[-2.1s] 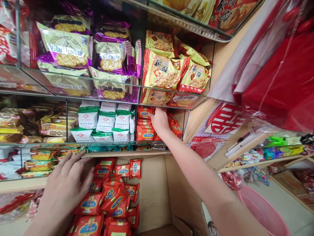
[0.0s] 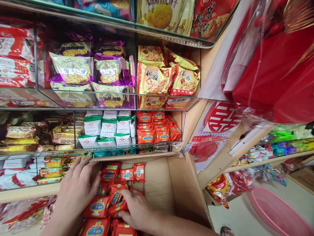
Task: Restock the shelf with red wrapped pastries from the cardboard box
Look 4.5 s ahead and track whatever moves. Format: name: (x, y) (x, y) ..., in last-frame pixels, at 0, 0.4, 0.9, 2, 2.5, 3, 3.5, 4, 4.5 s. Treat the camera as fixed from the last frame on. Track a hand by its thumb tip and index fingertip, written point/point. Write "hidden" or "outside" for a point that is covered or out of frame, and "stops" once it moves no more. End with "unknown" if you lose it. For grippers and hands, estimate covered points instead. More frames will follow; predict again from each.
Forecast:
red wrapped pastry: (117, 205) (135, 182) (138, 187) hidden hidden hidden hidden hidden hidden
red wrapped pastry: (137, 195) (137, 195) (137, 195) (137, 195) (137, 195) (137, 195) (133, 195) (135, 201) (144, 187)
left hand: (99, 173)/(98, 163) (123, 182)/(124, 171) (130, 179)/(132, 177) (102, 166)/(99, 156) unknown
right hand: (119, 219)/(118, 194) (136, 184)/(138, 175) (141, 195)/(145, 180) unknown

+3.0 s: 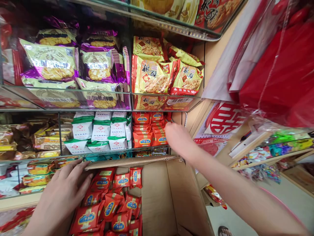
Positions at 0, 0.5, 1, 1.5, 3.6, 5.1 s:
red wrapped pastry: (132, 205) (129, 203) (131, 208) (140, 195) hidden hidden
red wrapped pastry: (110, 207) (110, 207) (110, 207) (110, 207) (127, 201) (173, 124)
right hand: (170, 132)/(165, 131) (128, 223)/(129, 191) (133, 218)/(133, 201) (142, 198)/(140, 194) (167, 119)/(167, 119) (178, 128)/(174, 127)

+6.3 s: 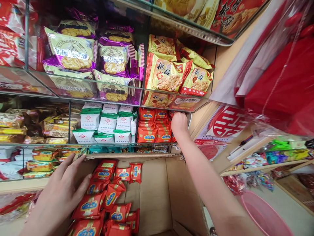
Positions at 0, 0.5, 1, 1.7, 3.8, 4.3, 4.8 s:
red wrapped pastry: (119, 214) (119, 214) (119, 214) (120, 215) (145, 116) (147, 117) (147, 117)

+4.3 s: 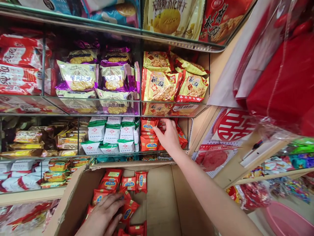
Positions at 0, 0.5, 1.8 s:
red wrapped pastry: (129, 212) hidden (149, 194)
left hand: (119, 216)/(127, 202) (118, 224)/(124, 213) (139, 192)/(143, 180)

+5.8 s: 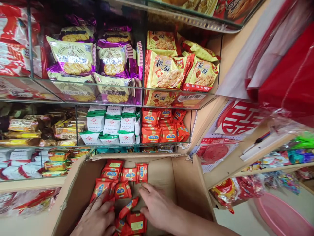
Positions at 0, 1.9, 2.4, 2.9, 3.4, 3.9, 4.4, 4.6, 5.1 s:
red wrapped pastry: (128, 208) (178, 117) hidden hidden hidden hidden hidden hidden hidden
red wrapped pastry: (136, 224) (136, 224) (136, 224) (136, 224) (140, 223) (142, 225) (155, 189) (153, 185) (142, 192)
right hand: (142, 208)/(139, 193) (179, 119)/(180, 114) (176, 115)/(176, 115) (178, 119)/(175, 119) (141, 216)/(144, 202) (148, 234)/(146, 222) (165, 184)/(161, 182) (164, 183)/(161, 179) (152, 195)/(154, 179)

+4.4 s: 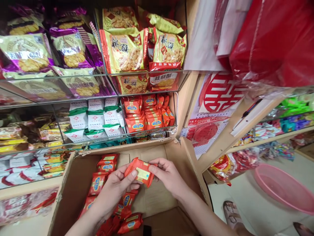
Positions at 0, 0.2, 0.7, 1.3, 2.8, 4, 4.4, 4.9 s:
red wrapped pastry: (140, 172) (139, 169) (128, 176) (154, 115) hidden hidden hidden hidden
red wrapped pastry: (123, 178) (123, 178) (123, 178) (123, 178) (123, 178) (130, 165) (130, 171) (143, 156)
left hand: (138, 171)/(140, 168) (134, 170)/(136, 166) (125, 179)/(123, 156) (117, 177)/(120, 166) (106, 182)/(108, 172) (113, 163)/(116, 162) (127, 175)/(127, 172) (124, 181)/(126, 166)
right hand: (148, 166)/(147, 165) (148, 165)/(147, 163) (137, 177)/(140, 164) (159, 119)/(159, 110) (149, 103)/(144, 98) (124, 167)/(126, 162) (131, 180)/(127, 163) (144, 155)/(142, 150)

